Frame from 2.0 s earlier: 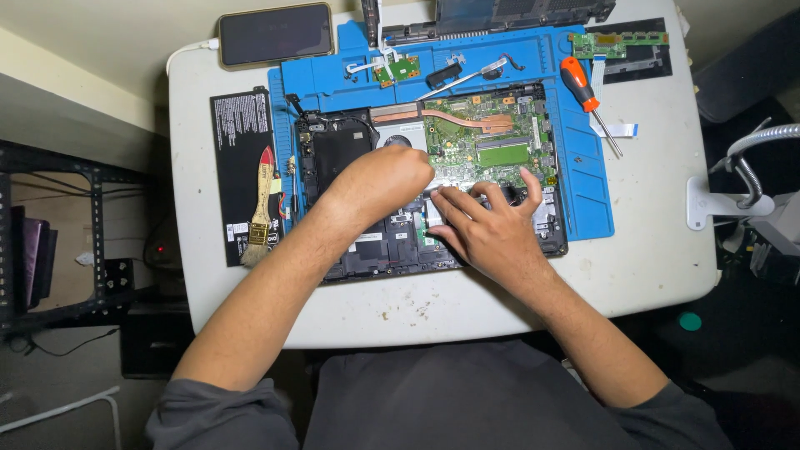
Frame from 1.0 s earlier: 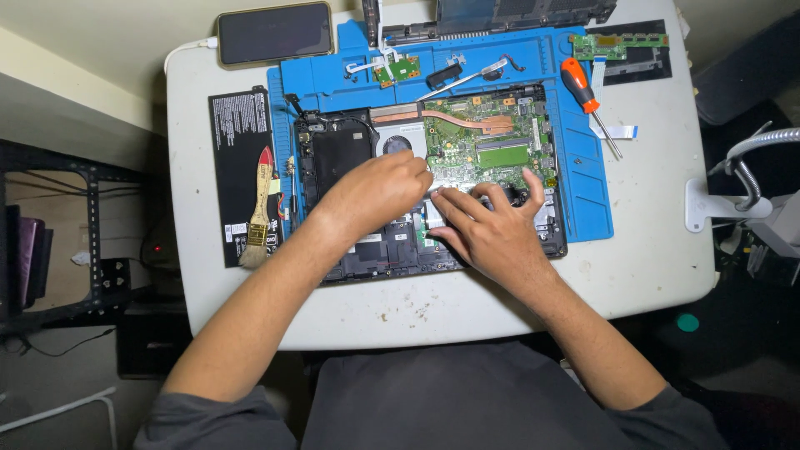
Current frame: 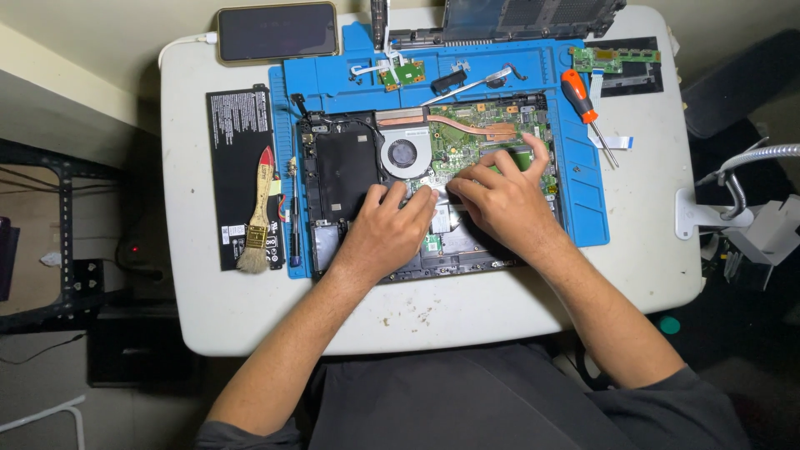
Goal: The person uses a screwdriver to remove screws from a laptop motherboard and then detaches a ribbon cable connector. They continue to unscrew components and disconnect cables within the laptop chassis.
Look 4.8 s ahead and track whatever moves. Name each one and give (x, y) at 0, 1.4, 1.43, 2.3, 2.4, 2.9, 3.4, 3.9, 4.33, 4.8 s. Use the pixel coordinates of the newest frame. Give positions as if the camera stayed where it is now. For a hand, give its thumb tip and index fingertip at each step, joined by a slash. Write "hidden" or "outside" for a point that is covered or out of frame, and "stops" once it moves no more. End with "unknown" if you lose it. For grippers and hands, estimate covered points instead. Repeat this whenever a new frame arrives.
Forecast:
left hand: (429, 210)/(431, 200) (403, 199)/(398, 188) (403, 200)/(398, 188) (424, 172)/(427, 155) (434, 171)/(439, 158) (437, 157)/(434, 156) (424, 156)/(431, 147) (437, 155)/(431, 158) stops
right hand: (456, 184)/(453, 187) (431, 192)/(430, 192) (432, 192)/(430, 192) (501, 150)/(494, 134) (495, 155)/(490, 139) (482, 166)/(480, 158) (483, 177)/(464, 162) (482, 180)/(461, 163) stops

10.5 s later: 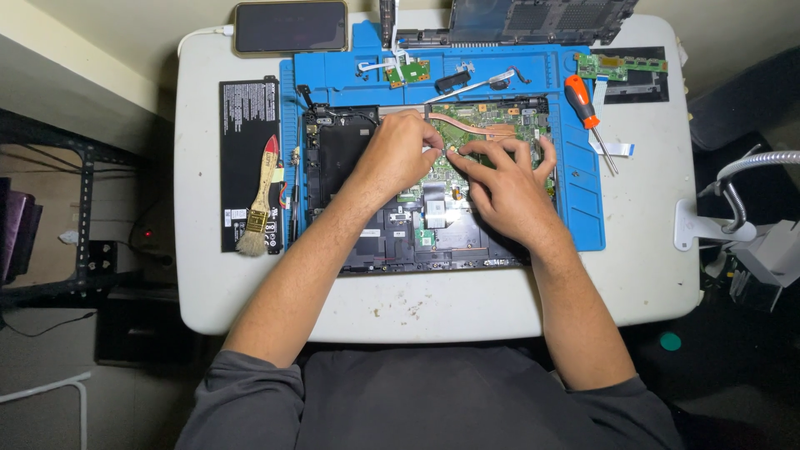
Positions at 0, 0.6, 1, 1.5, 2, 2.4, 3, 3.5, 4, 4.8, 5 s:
left hand: (436, 151)/(440, 150) (435, 153)/(439, 153) (435, 155)/(436, 157) (434, 154)/(434, 157) (439, 152)/(432, 156) (436, 151)/(433, 158) (435, 153)/(430, 161) (448, 197)/(448, 179) (494, 198)/(496, 194) (514, 193)/(509, 189) (528, 220)/(537, 192)
right hand: (476, 183)/(451, 164) (476, 182)/(451, 163) (475, 181)/(452, 163) (476, 181)/(451, 163) (476, 182)/(451, 163) (477, 183)/(452, 163) (479, 185)/(451, 167) (590, 188)/(580, 192) (558, 210)/(555, 200) (576, 213)/(573, 204) (573, 216)/(570, 205)

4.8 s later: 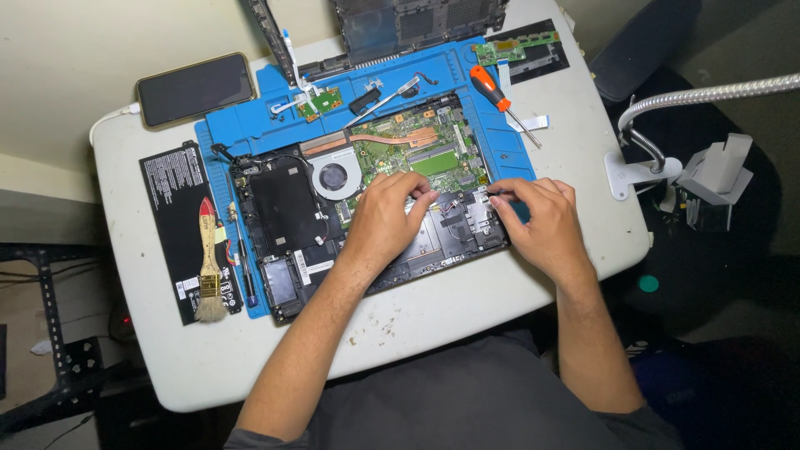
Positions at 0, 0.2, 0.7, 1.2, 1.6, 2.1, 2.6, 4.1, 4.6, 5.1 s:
left hand: (434, 198)/(428, 195) (455, 219)/(455, 192) (430, 213)/(430, 209) (420, 204)/(414, 192) (415, 196)/(417, 191) (418, 194)/(418, 187) (425, 197)/(424, 193) (423, 204)/(432, 193) (425, 196)/(431, 195) (426, 195)/(428, 195)
right hand: (496, 202)/(491, 194) (494, 205)/(489, 196) (452, 207)/(449, 201) (434, 202)/(432, 195) (442, 194)/(441, 187) (441, 197)/(437, 189) (441, 194)/(440, 189) (445, 192)/(445, 190) (445, 189)/(446, 186) (439, 189)/(439, 187)

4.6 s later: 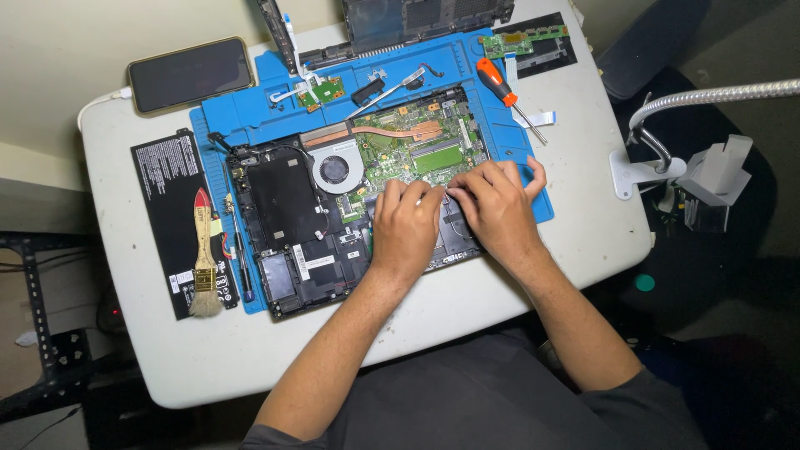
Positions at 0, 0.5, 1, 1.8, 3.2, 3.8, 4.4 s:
small green circuit board with white ribbon cable: (324, 91) (324, 91) (324, 91) (324, 91) (324, 91) (322, 105) (339, 148)
left hand: (435, 196)/(441, 195) (436, 196)/(437, 196) (430, 201)/(438, 196) (457, 211)/(440, 205) (425, 192)/(407, 195) (298, 182)/(301, 177) (302, 186)/(301, 185)
right hand: (455, 189)/(456, 187) (449, 190)/(450, 188) (450, 192)/(448, 195) (377, 192)/(381, 169) (339, 153)/(357, 143) (355, 115)/(344, 87) (373, 154)/(362, 124)

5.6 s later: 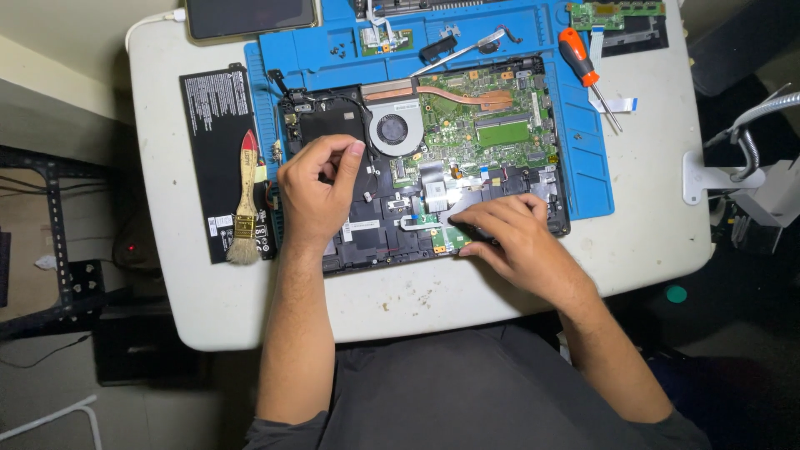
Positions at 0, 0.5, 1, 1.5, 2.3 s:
small green circuit board with white ribbon cable: (450, 238) (453, 227) (331, 139) (327, 137) (349, 147)
small black oblong component: hidden hidden (425, 51) (445, 106) (468, 239)
left hand: (354, 143)/(361, 148) (454, 261)/(457, 207) (354, 142)/(348, 133) (347, 139)/(344, 132) (358, 150)/(353, 144)
right hand: (459, 253)/(456, 220) (462, 227)/(465, 213) (435, 53)/(416, 30) (449, 112)/(445, 101) (476, 231)/(474, 227)

